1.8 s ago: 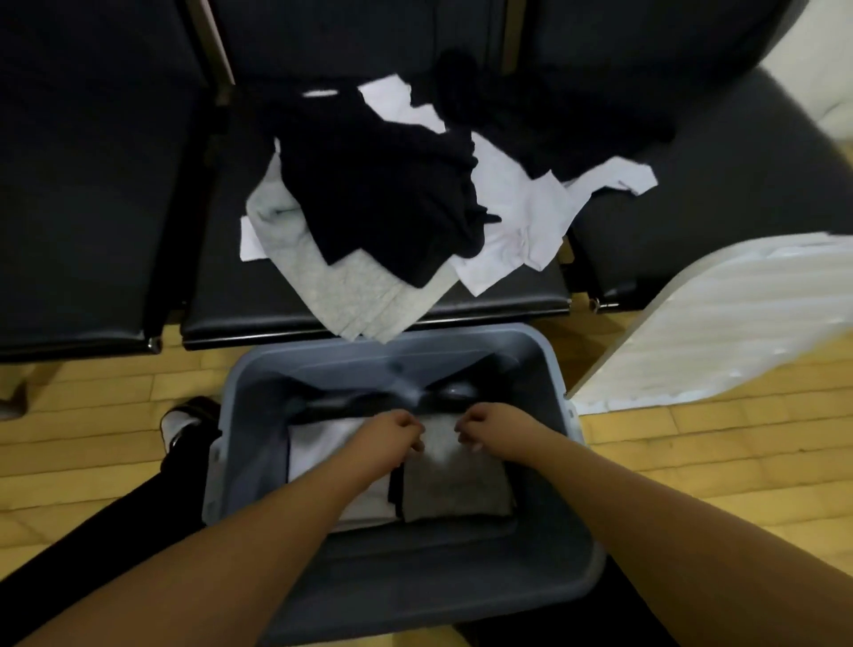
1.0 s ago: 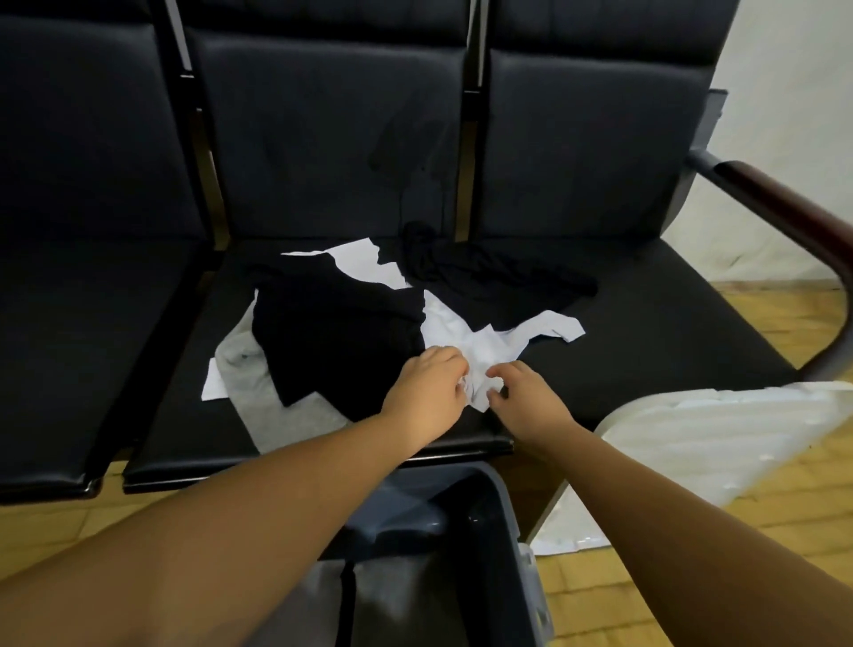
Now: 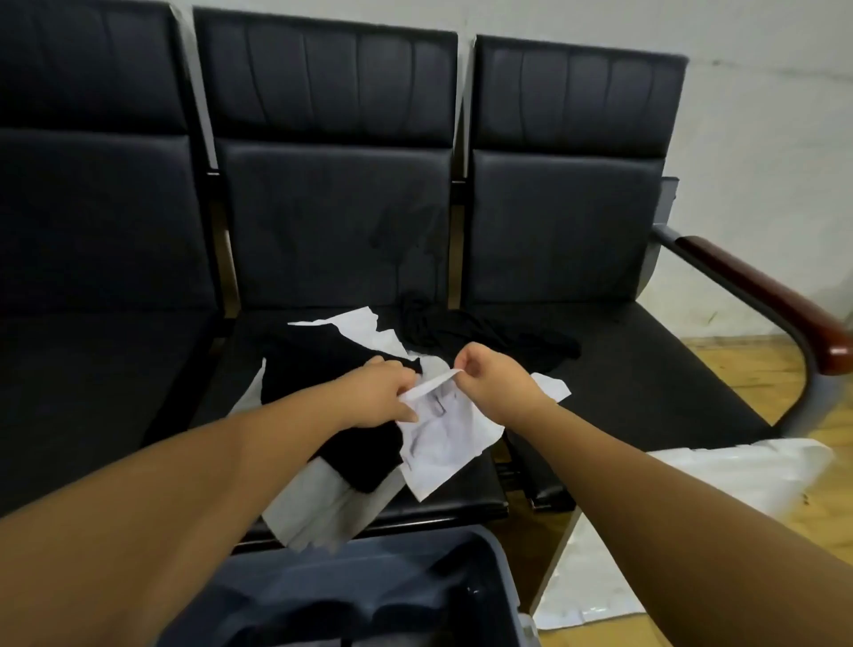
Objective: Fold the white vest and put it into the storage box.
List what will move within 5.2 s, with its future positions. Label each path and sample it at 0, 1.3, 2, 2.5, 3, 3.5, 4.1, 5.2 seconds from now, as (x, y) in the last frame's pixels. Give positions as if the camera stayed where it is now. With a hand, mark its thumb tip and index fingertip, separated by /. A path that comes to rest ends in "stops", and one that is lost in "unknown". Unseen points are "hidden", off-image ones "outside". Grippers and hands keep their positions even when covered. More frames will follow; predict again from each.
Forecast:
white vest: (446, 427) (328, 464) outside (208, 644) outside outside outside outside
left hand: (416, 414)/(401, 400) (166, 20)/(206, 86) (356, 411)/(358, 418) (0, 418)/(80, 410) outside outside/(231, 637) outside outside
right hand: (458, 371)/(459, 373) (472, 292)/(450, 302) (319, 475)/(336, 392) outside outside (281, 642)/(271, 605) outside outside

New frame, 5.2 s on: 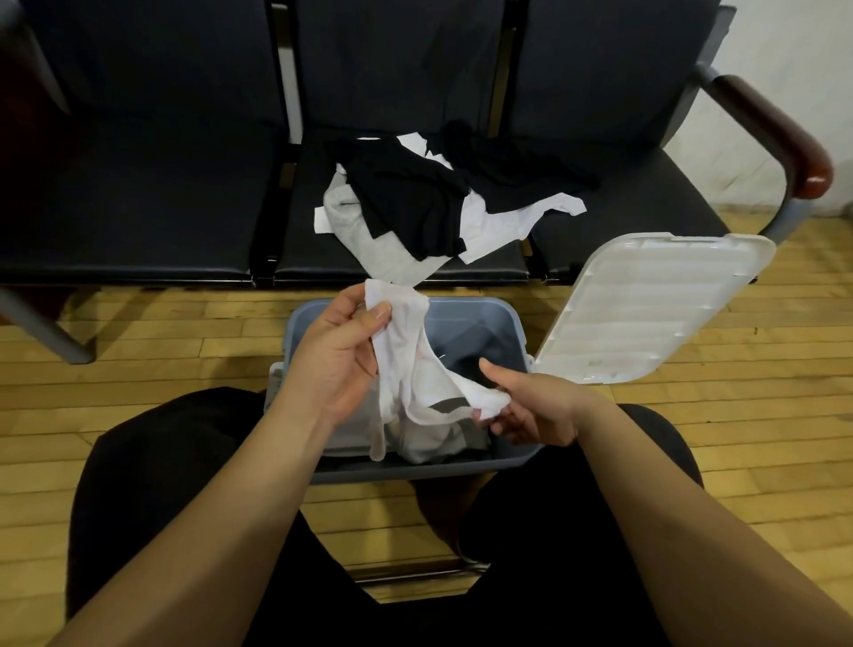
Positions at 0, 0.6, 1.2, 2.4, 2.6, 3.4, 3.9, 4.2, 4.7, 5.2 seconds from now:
white vest: (420, 380) (420, 335) (463, 263) (439, 268) (431, 261) (435, 277) (407, 257) (410, 291) (448, 339) (446, 351)
left hand: (387, 310)/(391, 287) (336, 223)/(340, 230) outside outside outside outside outside outside outside (461, 135)/(468, 133)
right hand: (477, 363)/(471, 409) (543, 247)/(535, 259) (634, 14)/outside outside outside (431, 259)/(437, 226) (450, 335)/(448, 338) (494, 327)/(493, 356) (518, 284)/(485, 261) (484, 301)/(444, 294)

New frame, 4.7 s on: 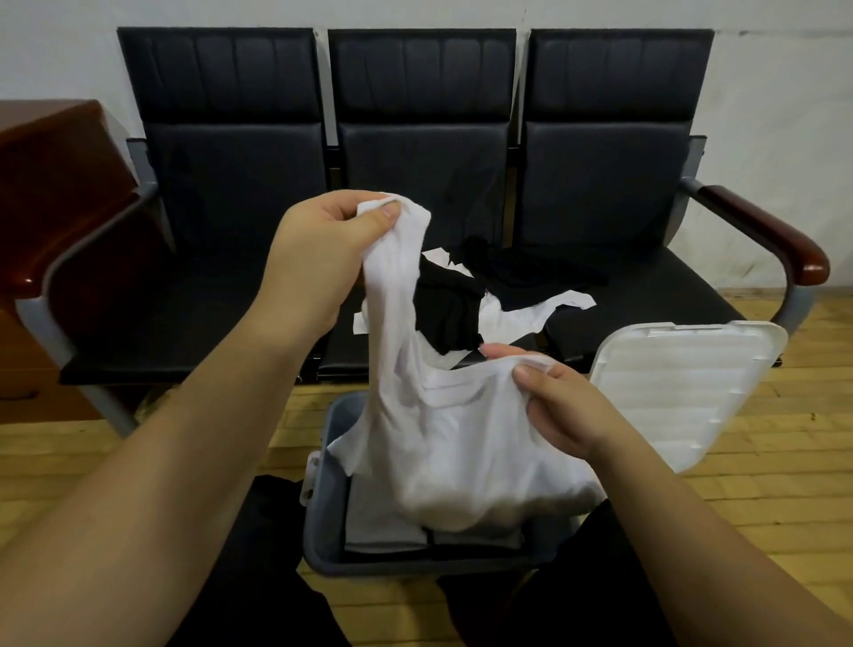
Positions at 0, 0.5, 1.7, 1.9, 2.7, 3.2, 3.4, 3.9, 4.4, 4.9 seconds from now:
white vest: (446, 420) (447, 430) (448, 431) (434, 423) (436, 350) (434, 370) (433, 383) (432, 365) (437, 339) (433, 356)
left hand: (387, 207)/(400, 202) (451, 271)/(458, 268) (377, 406)/(383, 400) (359, 358)/(366, 355) (256, 244)/(266, 245) (272, 280)/(279, 278) (271, 285)/(290, 275) (274, 271)/(283, 262) (278, 261)/(277, 270) (252, 237)/(260, 231)
right hand: (503, 375)/(481, 357) (471, 389)/(448, 384) (513, 344)/(486, 339) (525, 332)/(499, 327) (620, 267)/(606, 275) (604, 282)/(604, 295) (606, 301)/(592, 294) (605, 313)/(597, 303) (625, 264)/(616, 278) (607, 264)/(586, 271)

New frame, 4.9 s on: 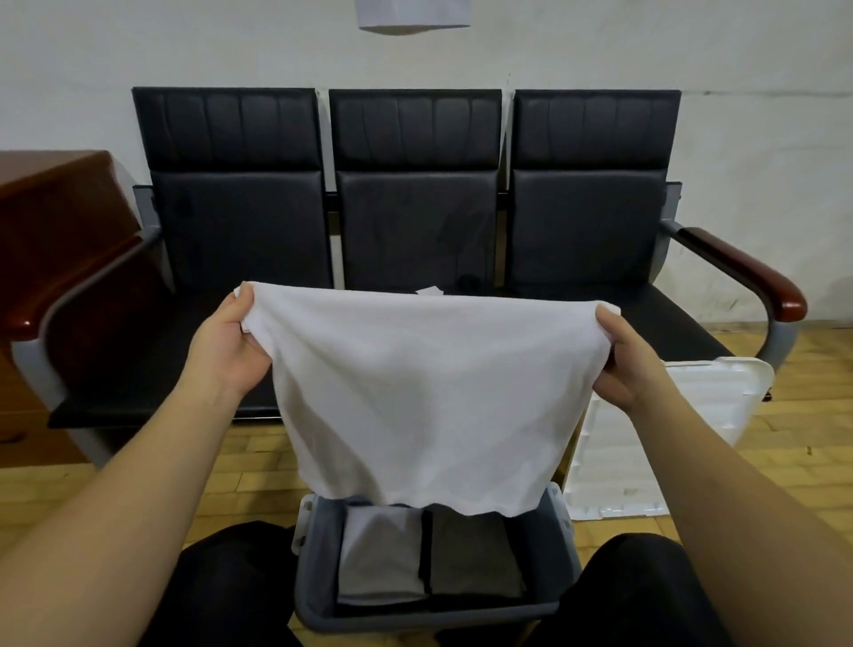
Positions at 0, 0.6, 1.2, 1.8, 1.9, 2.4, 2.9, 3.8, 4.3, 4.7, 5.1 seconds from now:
white vest: (429, 398) (447, 460) (435, 429) (454, 465) (470, 460) (451, 450) (422, 428) (433, 400) (430, 309) (428, 331) (428, 354)
left hand: (255, 285)/(262, 279) (400, 261)/(407, 270) (461, 302)/(446, 266) (440, 368)/(446, 397) (454, 449)/(444, 433) (391, 399)/(389, 399) (365, 354)/(384, 344) (373, 325)/(383, 319) (391, 239)/(395, 237) (394, 269)/(399, 265) (390, 325)/(401, 321)
right hand: (593, 308)/(575, 313) (498, 279)/(490, 280) (443, 308)/(446, 304) (465, 363)/(477, 360) (478, 364)/(492, 363) (526, 386)/(520, 378) (513, 361)/(518, 363) (520, 324)/(514, 329) (496, 246)/(491, 248) (481, 281)/(478, 279) (479, 337)/(475, 335)

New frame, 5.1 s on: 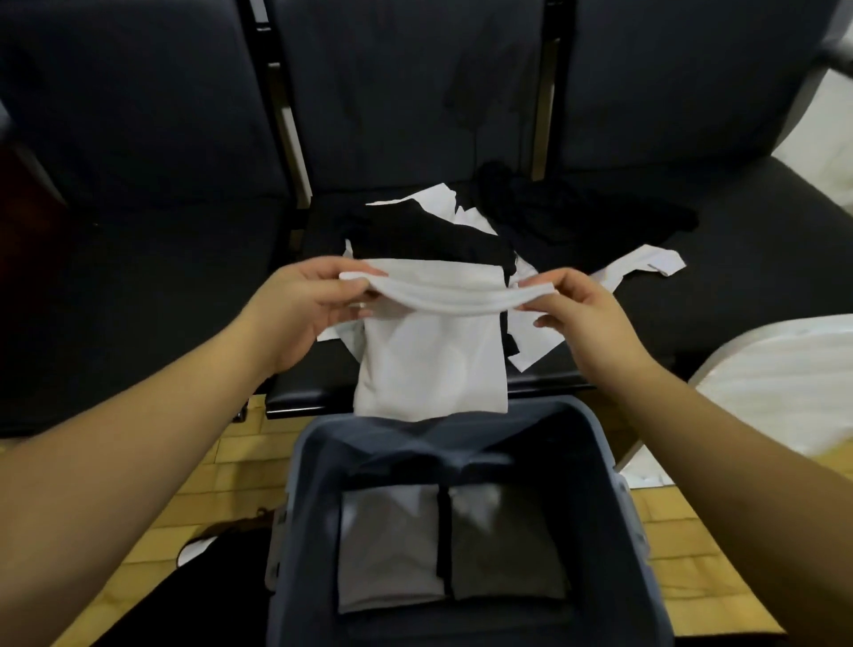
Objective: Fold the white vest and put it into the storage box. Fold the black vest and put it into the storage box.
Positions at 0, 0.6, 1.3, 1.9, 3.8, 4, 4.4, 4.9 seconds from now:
white vest: (435, 334) (430, 351) (433, 353) (431, 426) (395, 538) (387, 541) stops
left hand: (361, 286)/(381, 276) (364, 405)/(377, 391) (371, 391)/(364, 397) (353, 454)/(344, 459) (360, 561)/(358, 564) (377, 524)/(380, 525) (416, 416)/(425, 419) (464, 371)/(447, 338)
right hand: (529, 296)/(520, 290) (508, 419)/(496, 416) (486, 395)/(491, 391) (510, 456)/(506, 422) (453, 583)/(454, 582) (457, 557)/(459, 565) (478, 422)/(461, 408) (469, 373)/(472, 333)

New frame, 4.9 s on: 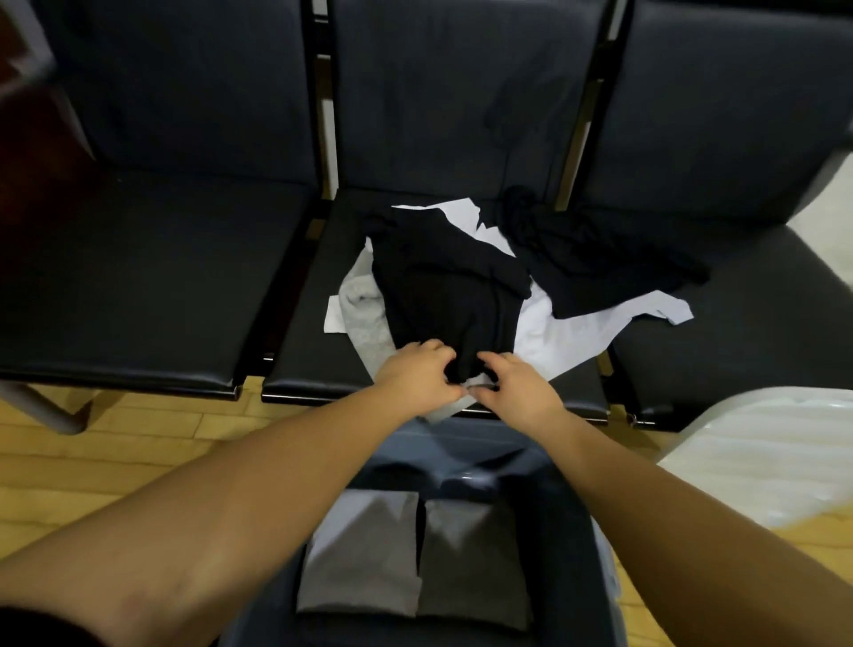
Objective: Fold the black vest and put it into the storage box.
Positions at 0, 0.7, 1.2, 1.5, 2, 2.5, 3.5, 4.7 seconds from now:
black vest: (446, 287) (447, 274) (459, 233) (437, 334) (436, 536) outside outside outside
left hand: (465, 386)/(453, 351) (423, 308)/(432, 313) outside unknown
right hand: (470, 389)/(478, 350) (493, 348)/(501, 349) (721, 62)/(753, 37) unknown

